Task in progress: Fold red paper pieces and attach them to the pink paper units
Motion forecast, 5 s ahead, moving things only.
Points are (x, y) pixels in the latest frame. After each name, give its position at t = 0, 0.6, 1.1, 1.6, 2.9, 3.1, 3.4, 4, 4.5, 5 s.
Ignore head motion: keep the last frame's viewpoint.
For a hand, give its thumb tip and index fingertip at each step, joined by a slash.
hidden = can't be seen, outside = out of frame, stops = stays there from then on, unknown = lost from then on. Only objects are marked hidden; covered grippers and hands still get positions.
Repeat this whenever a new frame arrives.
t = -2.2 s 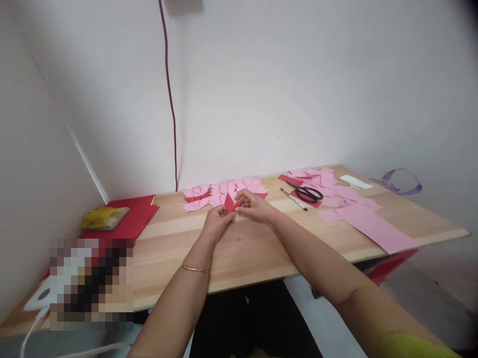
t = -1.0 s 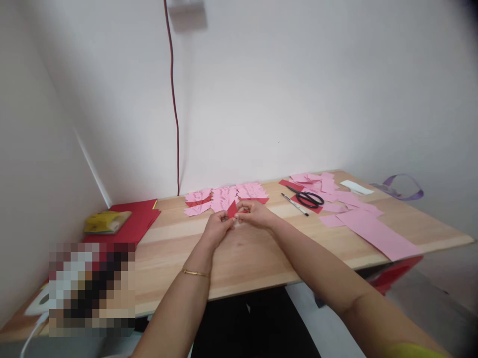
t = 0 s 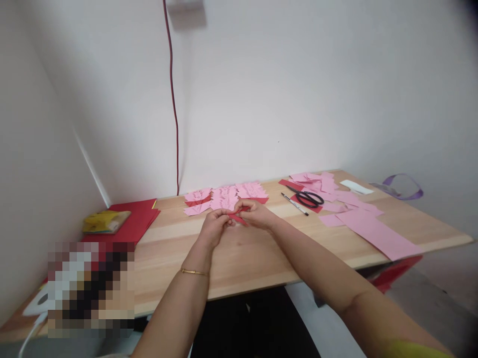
small folded red paper piece: (236, 217) (240, 214) (238, 205) (239, 207) (239, 209) (233, 205) (234, 204) (236, 208) (233, 204) (233, 204)
right hand: (241, 215)/(236, 212) (239, 210)/(237, 211) (235, 212)/(237, 210) (236, 212)/(237, 212) (242, 194)/(238, 207) (240, 199)/(235, 202) (233, 209)/(237, 212) (237, 200)/(238, 210) (234, 210)/(236, 208) (234, 208)/(237, 213)

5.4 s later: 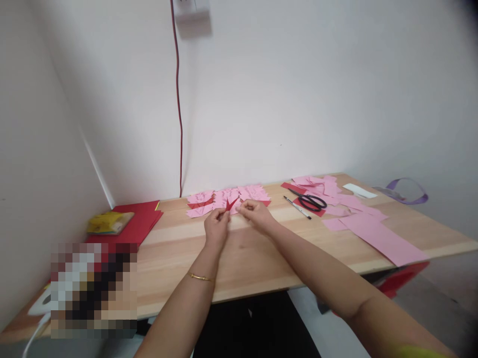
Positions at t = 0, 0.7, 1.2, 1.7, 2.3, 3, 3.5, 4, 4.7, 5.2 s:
left hand: (229, 213)/(229, 213) (235, 213)/(233, 206) (237, 215)/(237, 214) (240, 217)/(238, 220) (240, 218)/(238, 219) (235, 214)/(232, 217) (239, 216)/(237, 219) (238, 215)/(237, 218) (232, 211)/(233, 219) (231, 210)/(230, 218)
right hand: (237, 208)/(241, 212) (239, 207)/(242, 210) (237, 211)/(238, 211) (240, 203)/(239, 213) (248, 194)/(243, 205) (250, 194)/(246, 201) (238, 211)/(239, 213) (239, 205)/(241, 212) (236, 210)/(238, 220) (232, 216)/(236, 223)

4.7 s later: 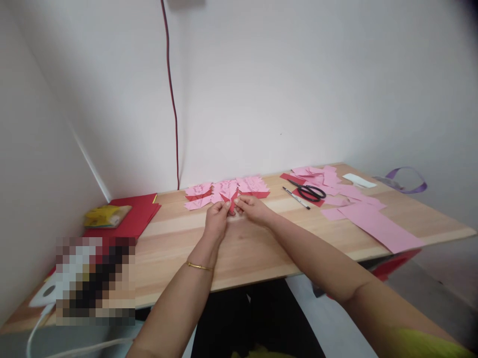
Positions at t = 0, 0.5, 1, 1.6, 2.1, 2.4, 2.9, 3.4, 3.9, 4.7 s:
left hand: (230, 202)/(231, 210) (229, 202)/(228, 210) (232, 202)/(233, 207) (237, 206)/(235, 209) (239, 210)/(238, 213) (237, 208)/(236, 212) (235, 206)/(232, 209) (237, 208)/(236, 212) (233, 204)/(236, 207) (234, 205)/(232, 206)

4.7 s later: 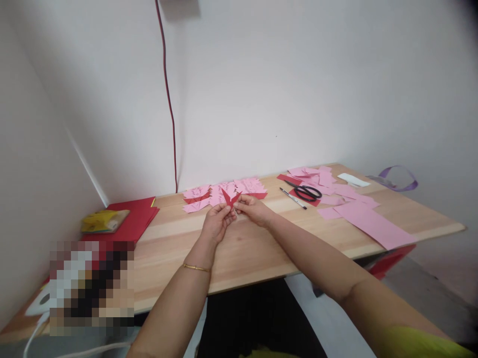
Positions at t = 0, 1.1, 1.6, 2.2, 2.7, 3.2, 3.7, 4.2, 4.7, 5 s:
right hand: (235, 205)/(236, 207) (233, 204)/(235, 205) (235, 207)/(235, 207) (234, 206)/(236, 207) (233, 206)/(233, 206) (237, 206)/(236, 203) (240, 193)/(239, 205) (233, 206)/(234, 208) stops

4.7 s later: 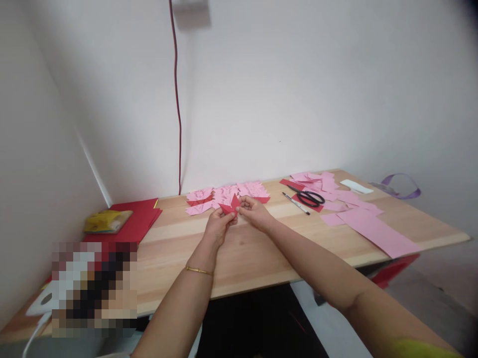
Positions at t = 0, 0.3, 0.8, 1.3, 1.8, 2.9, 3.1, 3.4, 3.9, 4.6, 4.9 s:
small folded red paper piece: (231, 206) (232, 207) (232, 214) (232, 217) (234, 217) (234, 219) (232, 218) (229, 214) (231, 215) (235, 216) (237, 215)
right hand: (237, 208)/(237, 204) (236, 211)/(237, 208) (236, 212)/(236, 208) (238, 214)/(236, 212) (237, 211)/(239, 215) (236, 214)/(237, 216) (236, 213)/(236, 216) (235, 222)/(231, 209) (236, 219)/(234, 212) (238, 211)/(239, 210) (238, 209)/(238, 210)

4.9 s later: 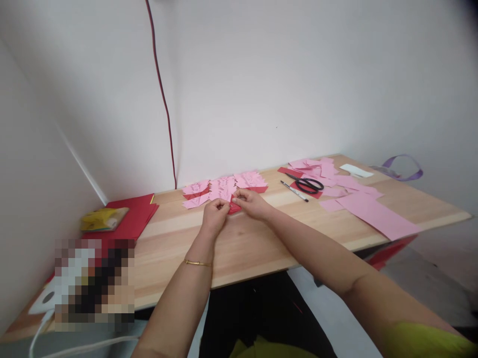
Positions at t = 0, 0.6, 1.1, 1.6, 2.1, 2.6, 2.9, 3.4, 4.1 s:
small folded red paper piece: (234, 207) (231, 202) (232, 203) (232, 203) (232, 205) (229, 198) (225, 200) stops
left hand: (229, 205)/(230, 207) (228, 202)/(229, 203) (230, 202)/(231, 202) (230, 203)/(231, 204) (229, 204)/(229, 206) (217, 193)/(221, 194) (230, 199)/(228, 198) stops

